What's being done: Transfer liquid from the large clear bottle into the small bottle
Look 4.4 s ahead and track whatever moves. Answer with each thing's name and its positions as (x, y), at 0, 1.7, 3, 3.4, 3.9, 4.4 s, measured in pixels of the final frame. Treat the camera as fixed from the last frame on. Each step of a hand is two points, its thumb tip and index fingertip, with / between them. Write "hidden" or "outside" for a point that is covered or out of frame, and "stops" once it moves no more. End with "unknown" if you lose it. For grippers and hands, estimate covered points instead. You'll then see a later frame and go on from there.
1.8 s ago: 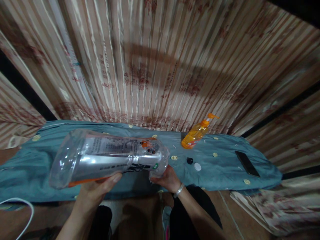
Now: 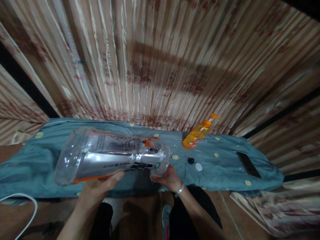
right hand: (153, 178)/(154, 169) (153, 178)/(154, 169) (152, 177)/(155, 163) stops

